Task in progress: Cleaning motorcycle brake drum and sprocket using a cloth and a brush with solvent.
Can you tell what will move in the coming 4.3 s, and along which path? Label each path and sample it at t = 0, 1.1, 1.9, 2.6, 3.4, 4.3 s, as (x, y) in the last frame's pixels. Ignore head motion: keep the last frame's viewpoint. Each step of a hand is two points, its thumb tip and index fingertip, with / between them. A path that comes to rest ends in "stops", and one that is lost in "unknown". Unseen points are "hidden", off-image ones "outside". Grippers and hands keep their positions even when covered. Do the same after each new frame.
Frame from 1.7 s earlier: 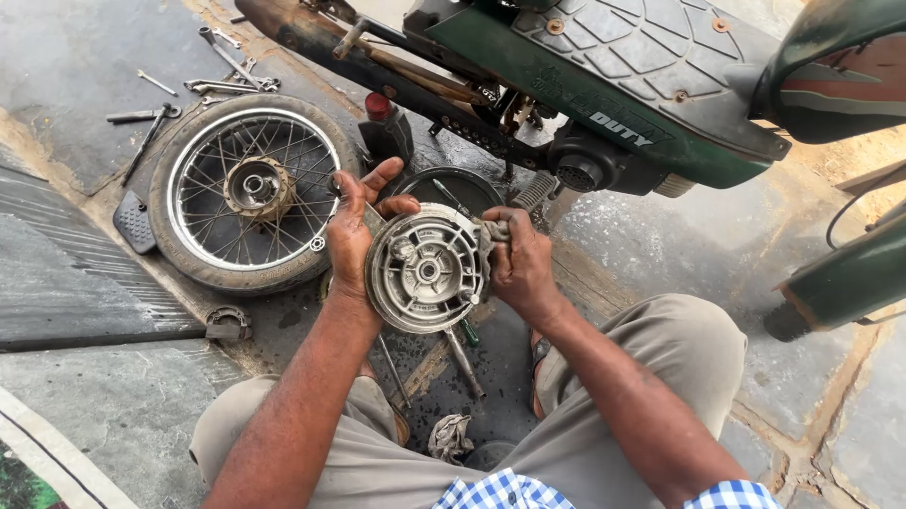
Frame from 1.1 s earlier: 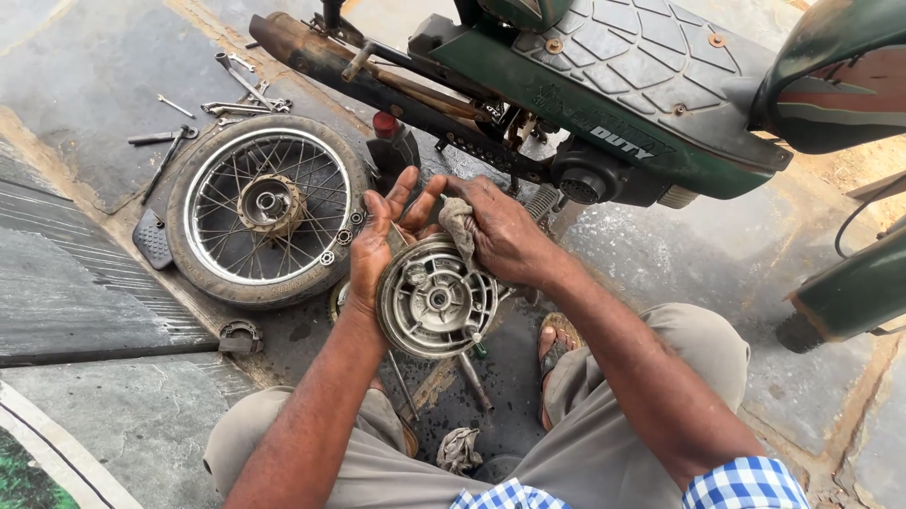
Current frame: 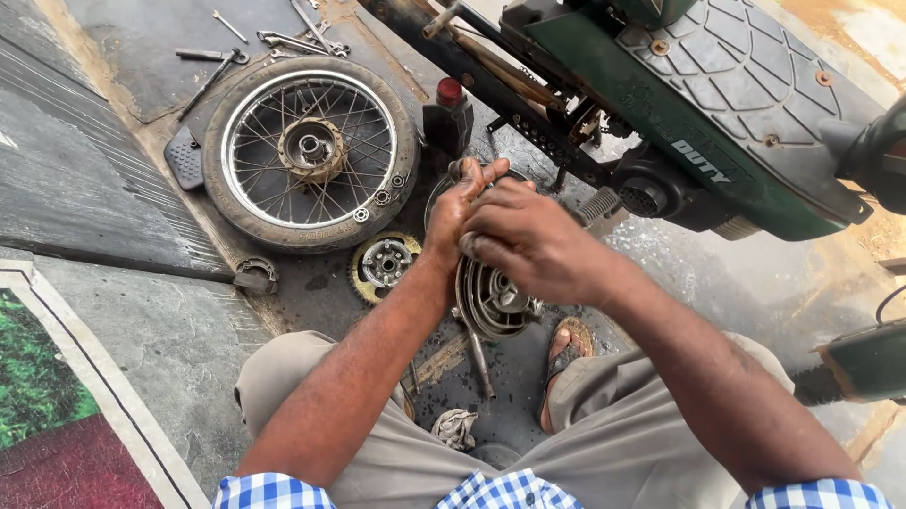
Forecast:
round silver brake backing plate with lever: (500, 290) (480, 254) (490, 267) (492, 271) (502, 260) (492, 253)
dirty grey cleaning cloth: (469, 246) (559, 223) (557, 277) (537, 285) (528, 309) (518, 297)
left hand: (468, 166)/(505, 166) (422, 143)/(479, 137) (444, 145)/(500, 138) (456, 150)/(507, 145) (446, 149)/(493, 147) (434, 153)/(475, 152)
right hand: (475, 251)/(470, 243) (566, 247)/(554, 249) (580, 277)/(554, 276) (539, 294)/(540, 281) (524, 319)/(528, 300) (507, 316)/(508, 293)

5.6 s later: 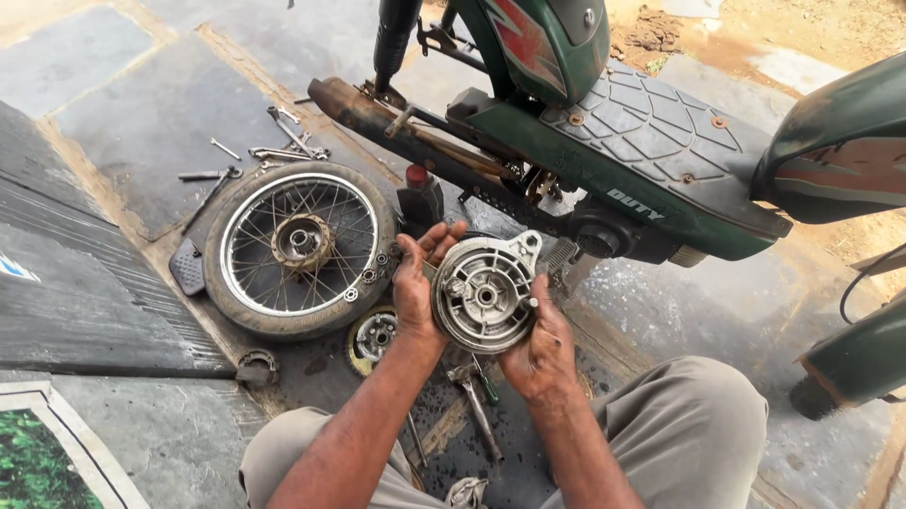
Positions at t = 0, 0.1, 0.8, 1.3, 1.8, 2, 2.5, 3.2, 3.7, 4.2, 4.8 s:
round silver brake backing plate with lever: (486, 294) (496, 295) (489, 287) (522, 269) (544, 310) (546, 297) (537, 279) (545, 269) (541, 302) (533, 276) (532, 288)
dirty grey cleaning cloth: hidden hidden (553, 293) (501, 335) (512, 376) (522, 372) (514, 230) (521, 251) (488, 373) (516, 349) (483, 320)
left hand: (397, 237)/(441, 227) (411, 240)/(452, 226) (441, 260)/(478, 250) (495, 277)/(495, 233) (525, 258)/(529, 218) (511, 245)/(509, 205) (503, 277)/(514, 226) (532, 290)/(523, 224) (513, 234)/(515, 204) (497, 299)/(476, 244) (515, 307)/(486, 252)
right hand: (540, 278)/(507, 274) (553, 276)/(532, 270) (558, 285)/(550, 280) (535, 231)/(503, 218) (564, 250)/(504, 255) (564, 264)/(515, 256) (555, 239)/(508, 248) (544, 222)/(504, 223) (536, 241)/(500, 231) (556, 237)/(508, 222) (543, 233)/(488, 216)

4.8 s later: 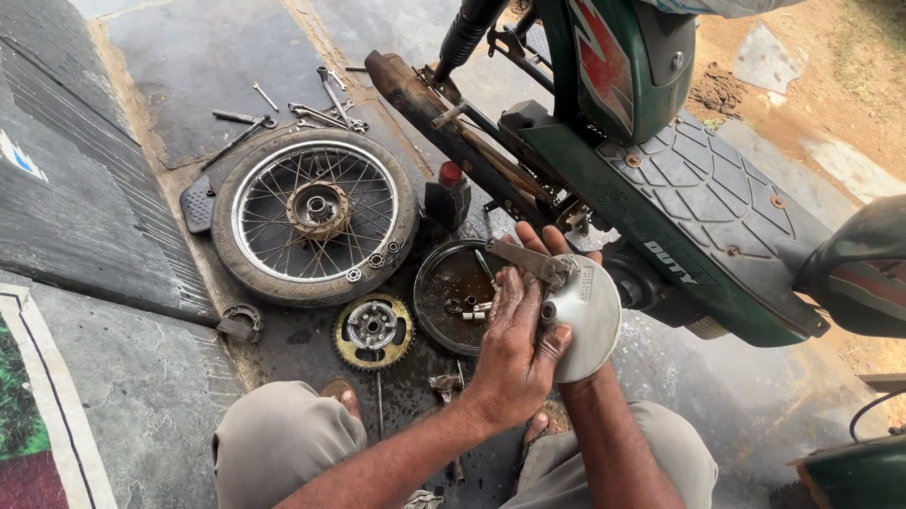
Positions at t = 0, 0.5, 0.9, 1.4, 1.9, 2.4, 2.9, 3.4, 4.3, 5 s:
round silver brake backing plate with lever: (579, 315) (585, 309) (573, 305) (566, 296) (525, 243) (505, 260) (529, 288) (512, 297) (510, 339) (498, 358)
dirty grey cleaning cloth: (514, 334) (492, 308) (490, 340) (487, 385) (495, 352) (563, 317) (487, 318) (535, 345) (535, 275) (481, 333)
left hand: (564, 331)/(540, 266) (490, 299)/(497, 280) (515, 305)/(513, 290) (528, 315)/(531, 300) (517, 291)/(515, 272) (495, 304)/(483, 301) (486, 292)/(523, 298) (468, 287)/(518, 303) (509, 347)/(513, 338) (510, 361)/(509, 351)
right hand: (604, 263)/(554, 231) (616, 255)/(569, 233) (606, 253)/(565, 235) (596, 246)/(524, 250) (515, 344)/(514, 343) (583, 315)/(581, 293) (487, 336)/(482, 320) (529, 358)/(525, 326) (555, 306)/(547, 298) (516, 336)/(493, 336)

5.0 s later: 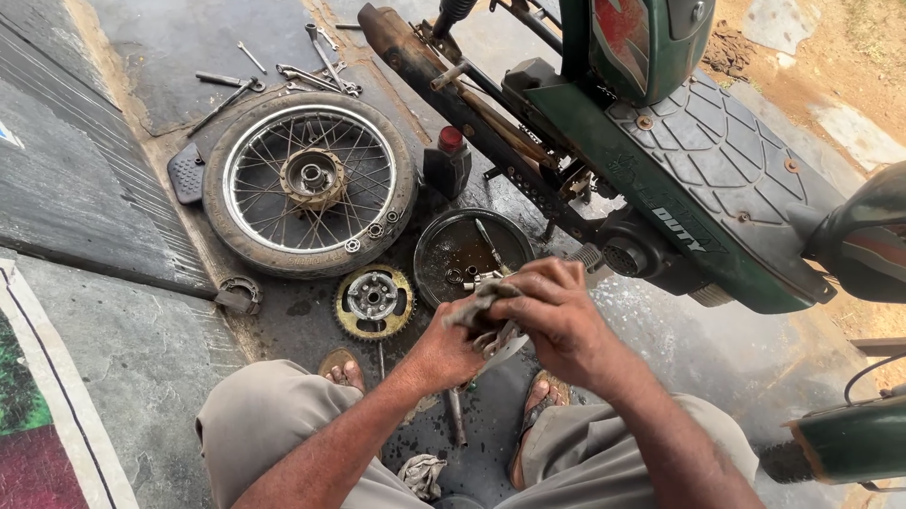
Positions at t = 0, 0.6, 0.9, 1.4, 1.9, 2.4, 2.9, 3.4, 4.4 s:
round silver brake backing plate with lever: (498, 336) (510, 347) (496, 306) (495, 312) (500, 320) (504, 330) (493, 309) (498, 308) (503, 281)
dirty grey cleaning cloth: (481, 311) (500, 300) (525, 268) (495, 288) (498, 297) (511, 298) (529, 282) (526, 297) (484, 326)
left hand: (511, 339)/(510, 329) (509, 348)/(505, 337) (496, 319)/(506, 321) (497, 329)/(500, 322) (499, 329)/(497, 336) (498, 339)/(500, 327) (490, 324)/(496, 314) (494, 319)/(505, 312) (437, 260)/(494, 268)
right hand: (517, 314)/(494, 314) (533, 306)/(514, 294) (536, 309)/(530, 300) (515, 326)/(507, 297) (528, 332)/(514, 311) (525, 305)/(522, 291) (526, 303)/(520, 297) (521, 308)/(521, 299) (470, 353)/(466, 334)

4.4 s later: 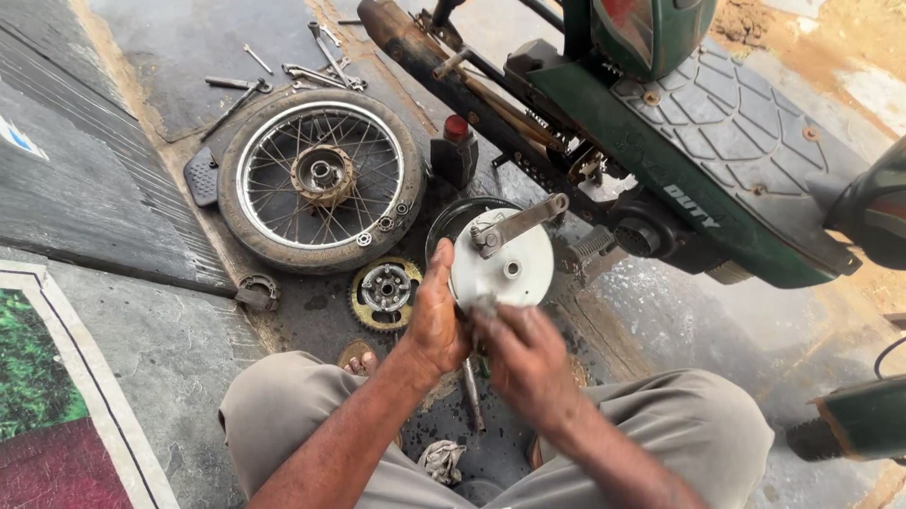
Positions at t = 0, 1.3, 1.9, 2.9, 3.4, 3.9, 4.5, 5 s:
round silver brake backing plate with lever: (503, 262) (475, 232) (452, 222) (453, 230) (481, 264) (496, 288) (520, 304) (527, 309)
dirty grey cleaning cloth: (484, 308) (481, 308) (499, 294) (473, 281) (520, 232) (488, 208) (502, 214) (487, 239)
left hand: (435, 244)/(493, 249) (410, 227)/(457, 219) (379, 228)/(429, 203) (381, 234)/(437, 217) (416, 233)/(460, 224) (445, 244)/(481, 234) (485, 259)/(517, 278) (465, 267)/(507, 253)
right hand: (471, 336)/(466, 316) (490, 310)/(493, 299) (530, 260)/(517, 262) (466, 316)/(477, 273) (520, 265)/(505, 234) (501, 247)/(485, 239) (527, 228)/(527, 147) (507, 260)/(459, 199)

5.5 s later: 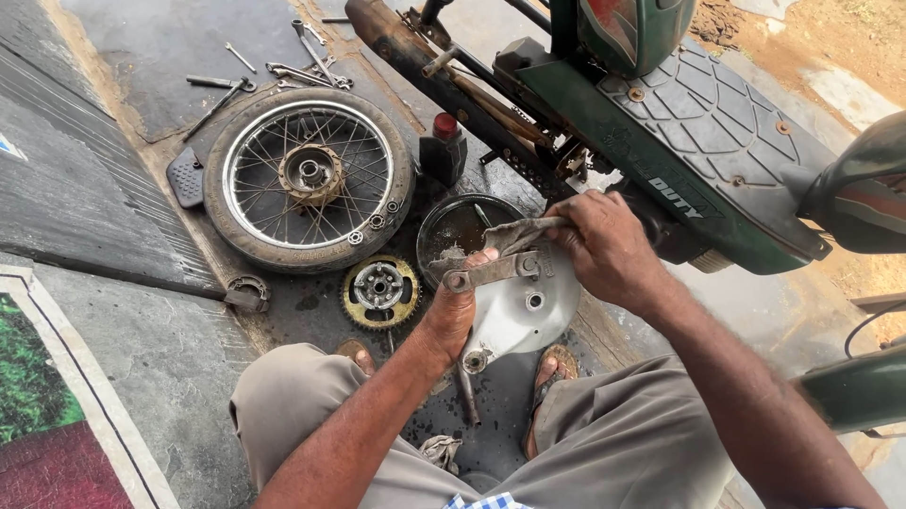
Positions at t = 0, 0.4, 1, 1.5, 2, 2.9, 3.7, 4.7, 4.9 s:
round silver brake backing plate with lever: (524, 300) (524, 302) (521, 305) (530, 308) (526, 299) (502, 299) (517, 277) (530, 287) (530, 277)
dirty grey cleaning cloth: (517, 235) (524, 241) (549, 301) (545, 327) (539, 320) (500, 252) (539, 282) (572, 271) (577, 290)
left hand: (463, 268)/(510, 257) (471, 268)/(508, 257) (488, 263)/(503, 258) (508, 271)/(521, 270) (498, 259)/(508, 259) (466, 245)/(506, 269) (499, 236)/(521, 247) (514, 247)/(534, 253) (502, 245)/(527, 252)
right hand: (548, 240)/(550, 230) (570, 244)/(565, 232) (560, 307)/(559, 271) (558, 327)/(558, 296) (550, 305)/(546, 285) (503, 273)/(507, 259) (578, 280)/(555, 275) (609, 217)/(605, 217) (597, 266)/(595, 263)

